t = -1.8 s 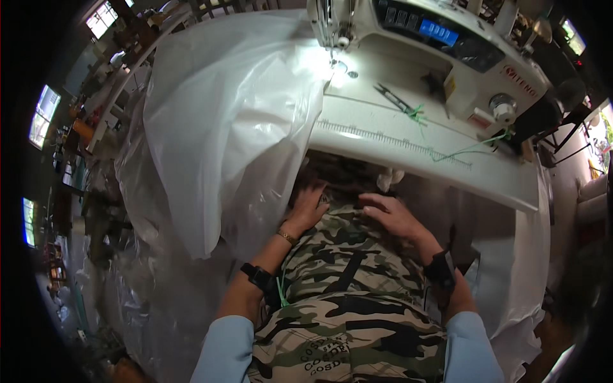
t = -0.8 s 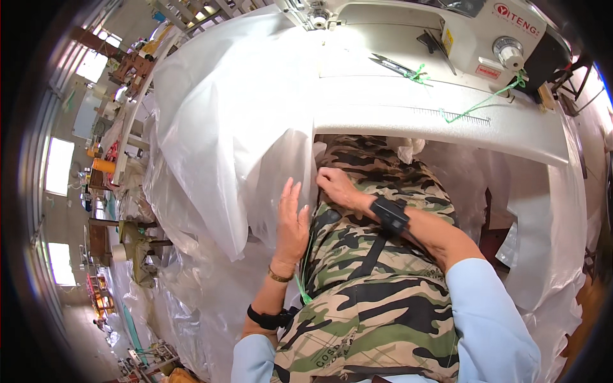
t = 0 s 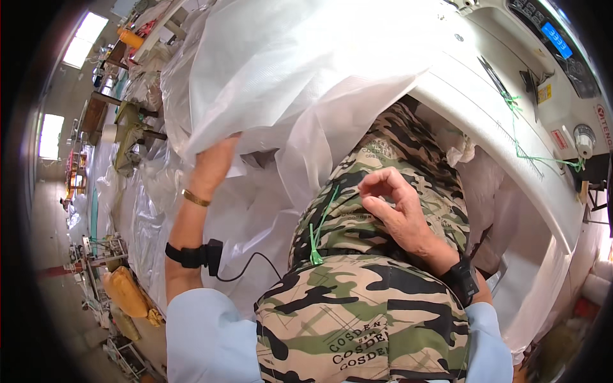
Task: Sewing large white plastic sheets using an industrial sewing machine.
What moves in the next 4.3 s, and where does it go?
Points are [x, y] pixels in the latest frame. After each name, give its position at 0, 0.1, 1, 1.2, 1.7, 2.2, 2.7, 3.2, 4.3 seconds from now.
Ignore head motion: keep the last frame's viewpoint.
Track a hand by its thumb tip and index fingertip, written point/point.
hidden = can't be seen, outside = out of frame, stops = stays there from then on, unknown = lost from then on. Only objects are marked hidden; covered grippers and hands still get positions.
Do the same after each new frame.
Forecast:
large white woven plastic sheet: [297, 72] [299, 72] [339, 129] [330, 137] [340, 135] [336, 143] [361, 107] [361, 107] [360, 65]
left hand: [232, 147]/[237, 133] [255, 163]/[258, 150] [245, 142]/[242, 128] [254, 151]/[250, 133] [284, 201]/[278, 198] [139, 254]/[137, 257] [263, 173]/[267, 154] [386, 83]/[374, 60] [365, 119]/[363, 100]
right hand: [363, 204]/[363, 185] [353, 192]/[356, 171] [500, 273]/[470, 248] [521, 294]/[504, 266] [524, 252]/[505, 214] [511, 218]/[510, 215] [419, 203]/[420, 182] [434, 113]/[431, 101] [412, 196]/[401, 168]

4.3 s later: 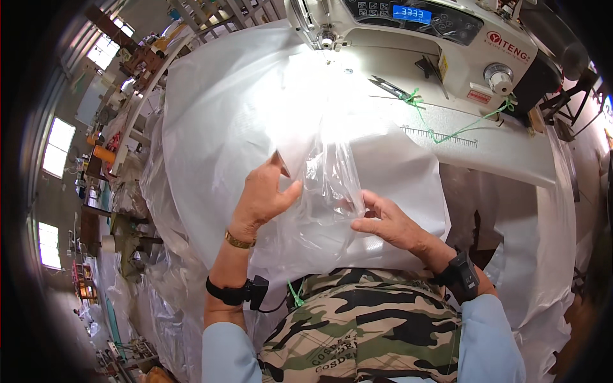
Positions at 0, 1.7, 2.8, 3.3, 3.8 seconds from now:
large white woven plastic sheet: [273, 144] [281, 148] [273, 143] [268, 153] [268, 158]
clear plastic liner sheet: [321, 196] [320, 214] [326, 214] [332, 219] [320, 223]
left hand: [296, 182]/[289, 168] [328, 155]/[330, 162] [321, 153]/[326, 160] [323, 154]/[326, 164] [328, 157]/[328, 167]
right hand: [349, 227]/[340, 207] [328, 218]/[342, 217] [345, 192]/[344, 203] [355, 185]/[363, 180] [322, 221]/[333, 220]

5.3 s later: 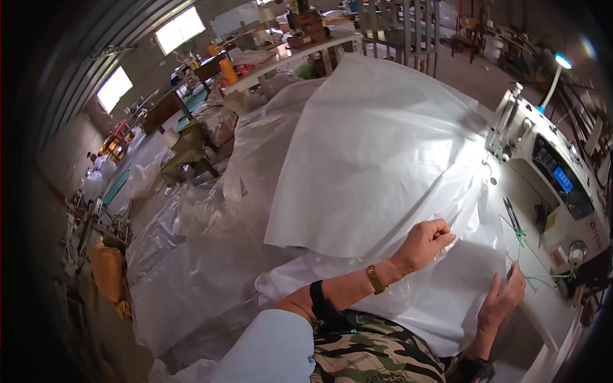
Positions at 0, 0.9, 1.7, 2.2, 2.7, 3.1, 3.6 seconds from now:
large white woven plastic sheet: [378, 182] [409, 195] [426, 188] [416, 161] [401, 177] [393, 181] [392, 179]
clear plastic liner sheet: [421, 278] [411, 279] [394, 264] [358, 188] [342, 228] stops
left hand: [453, 237]/[447, 243] [451, 240]/[445, 245] [429, 209]/[425, 211] [431, 229]/[426, 227] [411, 237]/[408, 241] [416, 237]/[414, 240] [418, 243]/[430, 218]
right hand: [503, 276]/[519, 261] [447, 275]/[453, 279] [455, 233]/[450, 226] [352, 216]/[348, 209] [435, 228]/[436, 221] [428, 241]/[424, 233] [427, 240]/[428, 233]

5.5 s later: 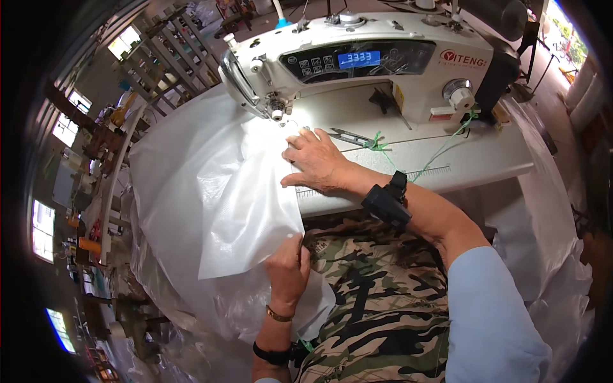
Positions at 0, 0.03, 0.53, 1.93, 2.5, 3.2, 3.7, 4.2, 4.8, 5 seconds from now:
large white woven plastic sheet: [220, 196] [221, 196] [217, 192] [226, 194] [223, 199] [264, 224] [264, 211] [238, 224] [234, 245] [226, 250]
left hand: [303, 249]/[302, 235] [301, 246]/[300, 233] [285, 192]/[284, 188] [284, 160]/[283, 157] [285, 150]/[285, 151] [176, 181]/[173, 162] [174, 179]/[165, 170] [176, 250]/[176, 253] [212, 272]/[210, 264] [310, 283]/[305, 271]
right hand: [285, 187]/[288, 157] [284, 186]/[287, 155] [283, 175]/[284, 148] [298, 158]/[288, 148] [297, 154]/[290, 145] [305, 139]/[306, 134] [312, 147]/[310, 140] [310, 148]/[310, 148] [291, 244]/[280, 227] [251, 243]/[250, 229]

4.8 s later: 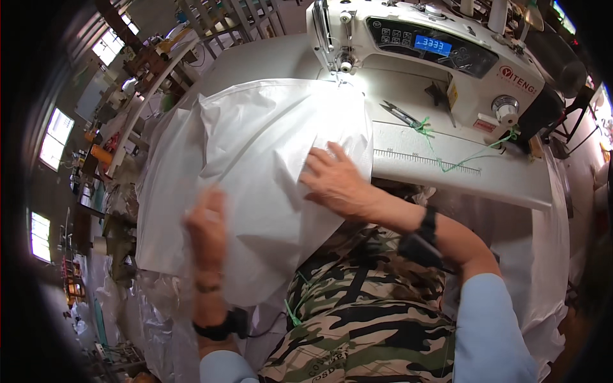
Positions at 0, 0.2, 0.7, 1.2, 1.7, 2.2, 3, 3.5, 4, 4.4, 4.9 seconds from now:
large white woven plastic sheet: [254, 182] [242, 186] [247, 175] [251, 177] [259, 179] [276, 189] [268, 183] [253, 175] [241, 172] [245, 167] [236, 191]
clear plastic liner sheet: hidden hidden [248, 168] [248, 168] [248, 168] [248, 168] [258, 156] [264, 148] [250, 200] [220, 254] [215, 305]
left hand: [223, 202]/[223, 194] [313, 245]/[312, 232] [199, 174]/[191, 145] [290, 227]/[289, 224] [294, 233]/[294, 226] [220, 210]/[224, 205] [206, 230]/[233, 241] [150, 125]/[183, 107] [194, 158]/[213, 144] [251, 286]/[262, 246] [196, 323]/[194, 313]
right hand: [310, 198]/[305, 178] [270, 186]/[274, 173] [315, 227]/[327, 227] [296, 236]/[310, 237] [313, 253]/[310, 249] [398, 290]/[365, 250] [365, 265]/[369, 266] [291, 131]/[292, 112] [248, 265]/[242, 258] outside [263, 214]/[240, 201]

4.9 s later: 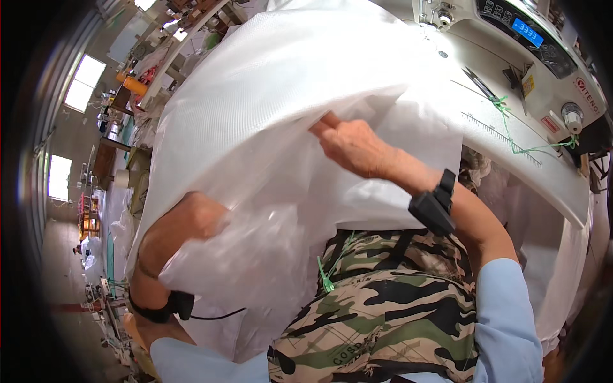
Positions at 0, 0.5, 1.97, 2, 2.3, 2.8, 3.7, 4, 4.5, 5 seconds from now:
large white woven plastic sheet: [297, 120] [271, 142] [323, 120] [323, 120] [323, 120] [304, 122] [285, 123] [323, 129] [348, 104] [343, 108]
clear plastic liner sheet: [249, 239] [209, 182] [343, 218] [350, 215] [365, 198] [327, 202] [380, 186] [380, 186] [410, 159] [422, 169]
left hand: [229, 259]/[229, 246] [122, 189]/[113, 186] [227, 211]/[235, 174] [309, 222]/[328, 188] [290, 190]/[282, 154] [193, 156]/[194, 165] [144, 142]/[138, 153] [217, 184]/[210, 191] [397, 181]/[386, 158] [392, 152]/[392, 157]
right hand: [329, 146]/[307, 127] [291, 11]/[298, 14] [384, 238]/[383, 232] [382, 239]/[381, 233] [427, 230]/[429, 222] [357, 205]/[357, 193] [363, 60]/[338, 67] [364, 157]/[350, 165] [339, 219]/[343, 217] [429, 161]/[443, 141]

